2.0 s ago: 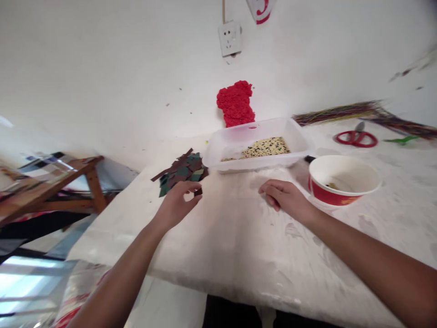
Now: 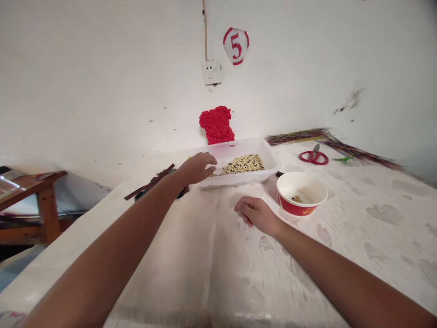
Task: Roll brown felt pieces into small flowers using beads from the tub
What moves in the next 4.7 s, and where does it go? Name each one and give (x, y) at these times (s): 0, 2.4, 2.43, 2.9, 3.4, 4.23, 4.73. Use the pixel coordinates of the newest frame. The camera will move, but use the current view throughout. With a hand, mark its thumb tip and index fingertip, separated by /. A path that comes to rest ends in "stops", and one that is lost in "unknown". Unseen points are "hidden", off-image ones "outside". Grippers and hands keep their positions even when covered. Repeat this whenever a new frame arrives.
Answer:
translucent plastic tub of beads: (234, 162) (234, 162) (234, 162) (234, 162) (233, 163) (190, 166) (185, 184)
left hand: (213, 168)/(216, 165) (262, 172)/(255, 176) (261, 172)/(255, 176) (254, 170)/(250, 171) (221, 160)/(219, 155) (151, 157)/(146, 154) (140, 157)/(139, 154)
right hand: (239, 207)/(236, 213) (236, 212)/(233, 218) (236, 212)/(234, 218) (236, 212)/(234, 218) (236, 213)/(233, 217) (239, 205)/(238, 213) (253, 191)/(253, 178)

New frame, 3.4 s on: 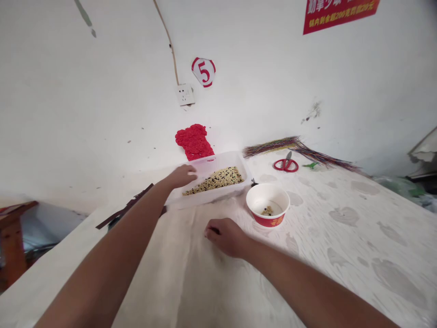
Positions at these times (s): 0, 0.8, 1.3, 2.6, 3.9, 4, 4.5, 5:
translucent plastic tub of beads: (208, 179) (165, 187) (158, 208) (172, 221) (162, 209) stops
left hand: (197, 178)/(197, 172) (121, 183)/(118, 180) (107, 185)/(108, 181) unknown
right hand: (210, 232)/(207, 238) (211, 224)/(211, 233) (224, 208)/(224, 194) (230, 205)/(229, 198) (229, 218)/(230, 191) stops

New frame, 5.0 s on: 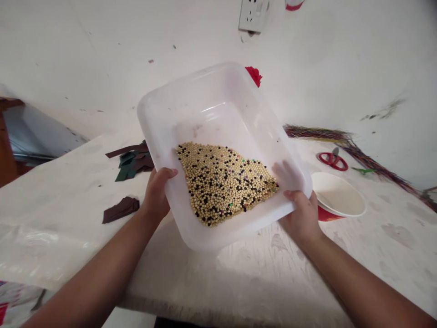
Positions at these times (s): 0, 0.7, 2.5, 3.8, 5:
translucent plastic tub of beads: (222, 158) (222, 158) hidden (221, 156) (223, 172)
left hand: (177, 173)/(179, 159) (177, 174)/(181, 160) (213, 179)/(219, 180) (227, 186)/(225, 189) (164, 196)/(157, 206)

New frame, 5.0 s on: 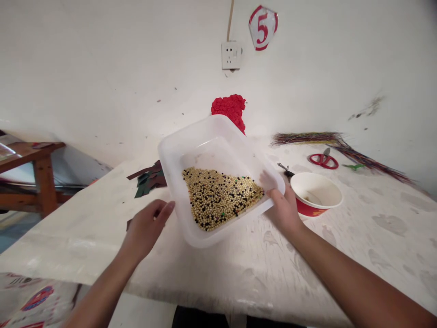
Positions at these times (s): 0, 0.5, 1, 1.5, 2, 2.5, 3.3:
translucent plastic tub of beads: (217, 179) (227, 181) (227, 171) (234, 168) (236, 164) (236, 163) (236, 159)
left hand: (171, 202)/(166, 211) (196, 199)/(196, 205) (196, 185)/(196, 191) (203, 178)/(203, 182) (206, 174)/(205, 179) unknown

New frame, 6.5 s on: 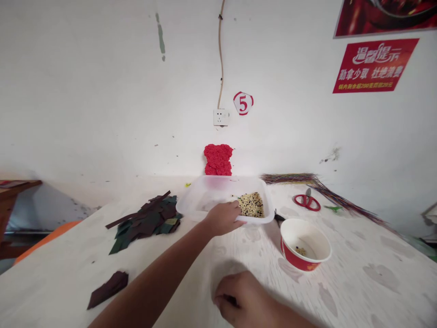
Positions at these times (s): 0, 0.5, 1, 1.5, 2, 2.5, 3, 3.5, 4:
red and white paper bowl: (305, 244) (305, 244) (305, 244) (315, 247) (319, 253) stops
left hand: (244, 223)/(237, 219) (247, 219)/(239, 217) (222, 237)/(233, 233) (213, 250)/(218, 250) (228, 272)/(236, 260) (230, 273)/(233, 252) (163, 237)/(165, 231) (166, 230)/(171, 229) (160, 221)/(161, 224)
right hand: (224, 306)/(218, 313) (231, 290)/(224, 302) (323, 261)/(319, 249) (335, 274)/(327, 268) (243, 268)/(244, 284) (231, 263)/(234, 276) (231, 258)/(236, 271) stops

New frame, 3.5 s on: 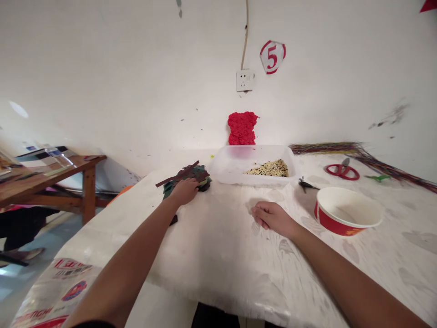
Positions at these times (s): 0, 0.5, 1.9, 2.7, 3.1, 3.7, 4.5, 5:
left hand: (198, 188)/(202, 188) (193, 179)/(194, 182) (250, 206)/(252, 205) (253, 212)/(252, 213) (247, 207)/(249, 207) (253, 194)/(255, 194) (266, 192)/(268, 193) (243, 197)/(244, 198)
right hand: (253, 210)/(259, 220) (252, 208)/(259, 219) (254, 206)/(255, 213) (255, 206)/(260, 221) (255, 208)/(254, 213) (255, 214)/(252, 216) (254, 214)/(250, 215) (253, 211)/(250, 212)

